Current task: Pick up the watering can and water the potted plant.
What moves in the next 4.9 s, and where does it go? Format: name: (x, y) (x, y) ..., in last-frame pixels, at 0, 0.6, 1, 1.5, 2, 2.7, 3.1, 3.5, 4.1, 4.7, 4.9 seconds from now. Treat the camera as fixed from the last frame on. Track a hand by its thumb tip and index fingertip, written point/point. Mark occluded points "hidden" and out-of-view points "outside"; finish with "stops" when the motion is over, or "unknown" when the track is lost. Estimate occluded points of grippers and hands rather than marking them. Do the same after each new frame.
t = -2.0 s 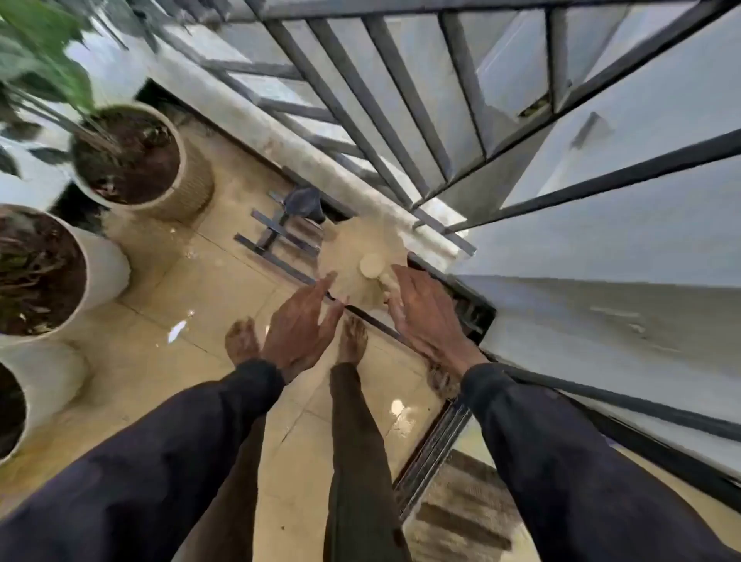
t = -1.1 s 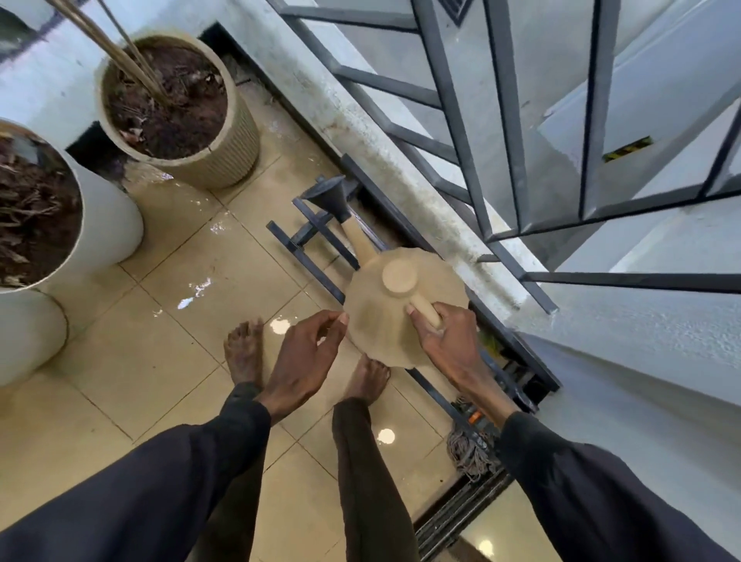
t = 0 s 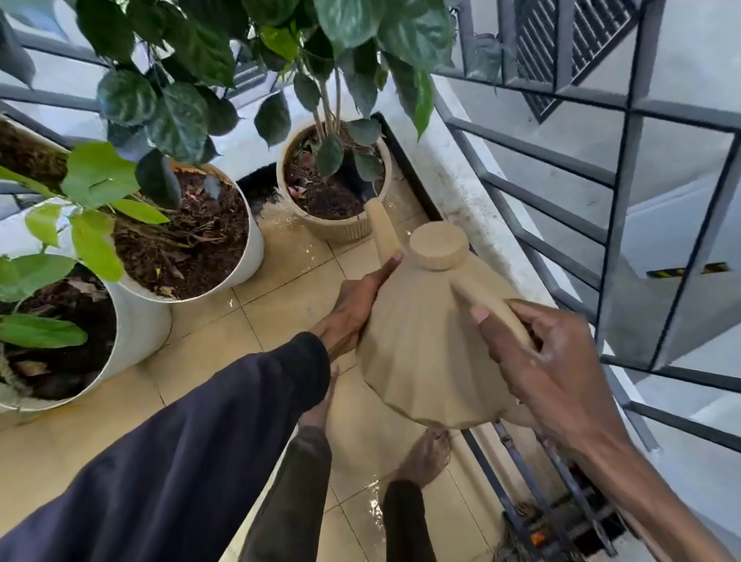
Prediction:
beige watering can: (438, 336) (434, 295) (441, 290) (437, 281) (426, 278) (414, 287) (396, 300) (391, 306) (394, 303) (379, 307) (357, 322)
left hand: (403, 259)/(402, 284) (381, 260)/(402, 275) (384, 257)/(407, 276) (378, 252)/(402, 277) (369, 247)/(392, 270) (361, 246)/(381, 271) (351, 249)/(364, 264) (345, 251)/(358, 263) (345, 249)/(353, 248) (334, 250)/(328, 239) (315, 264)/(317, 251)
right hand: (477, 313)/(468, 333) (462, 218)/(477, 253) (463, 195)/(479, 237) (445, 179)/(473, 220) (434, 174)/(465, 213) (448, 202)/(474, 248) (454, 248)/(464, 287) (457, 269)/(462, 312) (470, 274)/(482, 321) (471, 295)/(479, 338) (449, 303)/(454, 345)

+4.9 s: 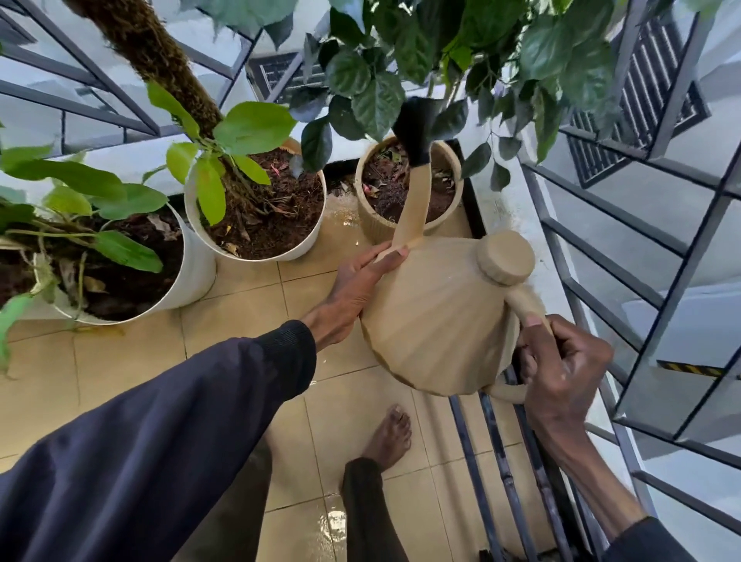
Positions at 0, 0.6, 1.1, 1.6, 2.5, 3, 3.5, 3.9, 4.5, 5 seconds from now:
beige watering can: (442, 311) (330, 335) (311, 331) (307, 330) (309, 331) (304, 334) (297, 340) (298, 336) (248, 346) (148, 410)
left hand: (406, 253)/(401, 244) (286, 293)/(307, 300) (269, 297)/(292, 310) (266, 293)/(290, 310) (264, 292)/(285, 302) (261, 289)/(278, 299) (258, 293)/(269, 292) (251, 292)/(257, 286) (195, 310)/(213, 300) (106, 380)/(148, 380)
right hand: (532, 315)/(524, 354) (355, 273)/(374, 315) (303, 246)/(349, 284) (306, 245)/(341, 281) (330, 263)/(361, 302) (346, 282)/(363, 324) (362, 313)/(359, 338) (370, 307)/(363, 336) (314, 310)/(311, 340) (115, 335)/(189, 365)

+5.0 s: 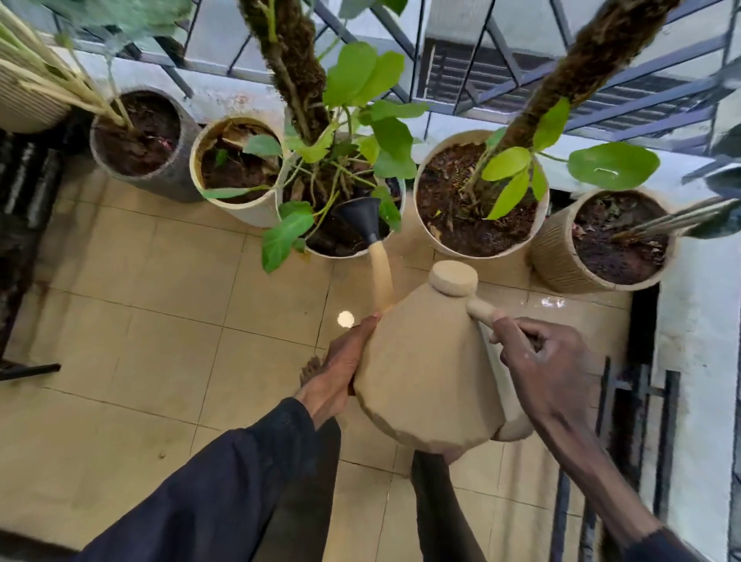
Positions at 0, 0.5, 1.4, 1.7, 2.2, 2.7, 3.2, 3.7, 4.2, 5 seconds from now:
beige watering can: (431, 365) (405, 349) (407, 343) (403, 343) (397, 346) (380, 339) (353, 319) (247, 285) (172, 246) (165, 233)
left hand: (380, 319)/(389, 328) (359, 305)/(367, 324) (360, 299)/(367, 321) (356, 297)/(362, 318) (354, 299)/(357, 302) (339, 291)/(335, 275) (307, 275)/(302, 255) (210, 245)/(223, 241) (157, 217)/(164, 224) (145, 203)/(171, 231)
right hand: (501, 312)/(499, 349) (452, 273)/(459, 323) (457, 262)/(461, 314) (453, 273)/(461, 321) (473, 304)/(456, 341) (476, 336)/(453, 373) (453, 315)/(430, 358) (300, 240)/(296, 272) (177, 165)/(214, 220) (158, 144)/(197, 195)

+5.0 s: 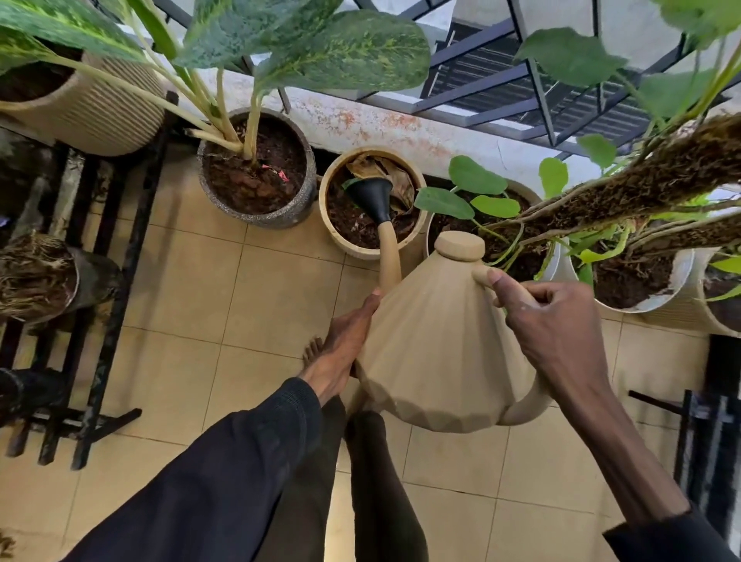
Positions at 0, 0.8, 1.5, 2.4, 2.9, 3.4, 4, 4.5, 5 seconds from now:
beige watering can: (440, 342) (447, 337) (433, 336) (415, 320) (342, 324) (286, 290) (258, 273) (253, 275) (248, 279)
left hand: (379, 293)/(389, 315) (386, 288)/(395, 307) (384, 290)/(378, 280) (370, 283)/(356, 259) (290, 278)/(286, 266) (224, 250)/(247, 277) (206, 235)/(233, 266) (205, 237)/(230, 269) (210, 241)/(229, 268)
right hand: (490, 267)/(503, 312) (498, 260)/(509, 309) (512, 316)/(506, 354) (511, 340)/(496, 370) (414, 290)/(422, 330) (285, 193)/(335, 247) (242, 167)/(304, 220) (243, 171)/(294, 225) (267, 194)/(288, 248)

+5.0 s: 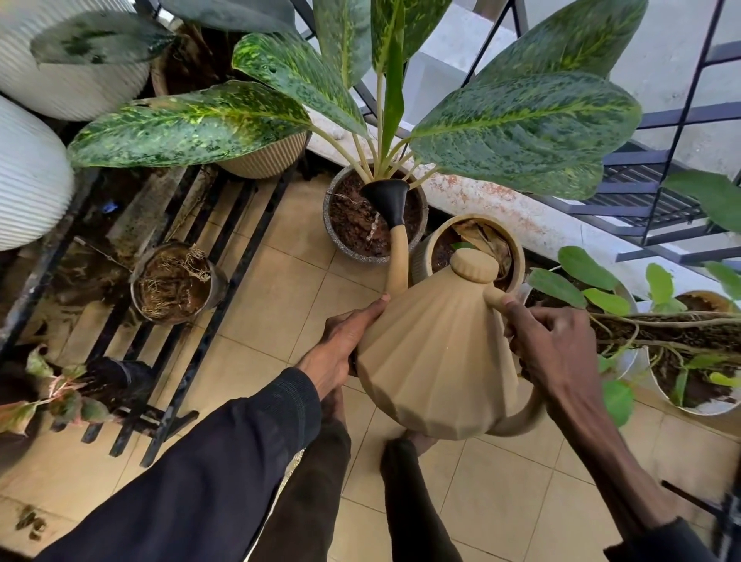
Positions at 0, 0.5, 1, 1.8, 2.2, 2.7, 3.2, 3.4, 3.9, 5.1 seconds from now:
beige watering can: (438, 350) (434, 356) (447, 346) (418, 342) (322, 339) (199, 276) (184, 175) (173, 145) (155, 112) (196, 162)
left hand: (393, 302)/(388, 322) (390, 307)/(377, 302) (399, 305)/(374, 289) (368, 308)/(347, 291) (275, 309)/(271, 301) (152, 223)/(169, 235) (154, 146)/(177, 186) (157, 131)/(176, 169) (134, 105)/(152, 147) (106, 106)/(139, 142)
right hand: (499, 293)/(503, 339) (522, 331)/(511, 370) (544, 340)/(529, 373) (511, 335)/(496, 365) (387, 306)/(390, 338) (267, 206)/(249, 241) outside/(144, 31) outside outside (278, 30)/(268, 81)

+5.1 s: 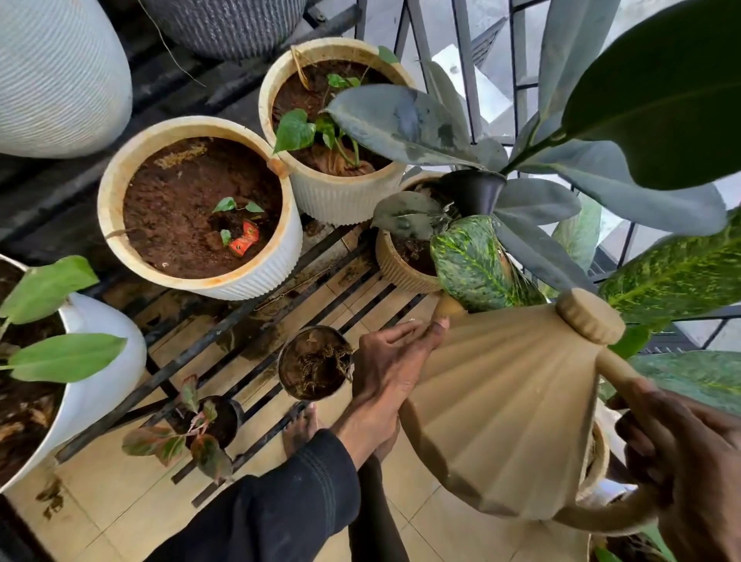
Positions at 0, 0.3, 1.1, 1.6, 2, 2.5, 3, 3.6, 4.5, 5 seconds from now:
beige watering can: (507, 406) (510, 417) (661, 528) (711, 538) (727, 556) outside outside (590, 47) outside outside
left hand: (442, 319)/(425, 324) (447, 322)/(423, 316) (528, 340)/(502, 342) (549, 333)/(542, 354) (561, 348)/(555, 357) (727, 305)/(589, 272) (582, 178)/(502, 187) (343, 3)/(375, 87) outside/(365, 65) outside/(386, 70)
right hand: (640, 383)/(611, 403) (670, 415)/(631, 428) outside outside outside unknown

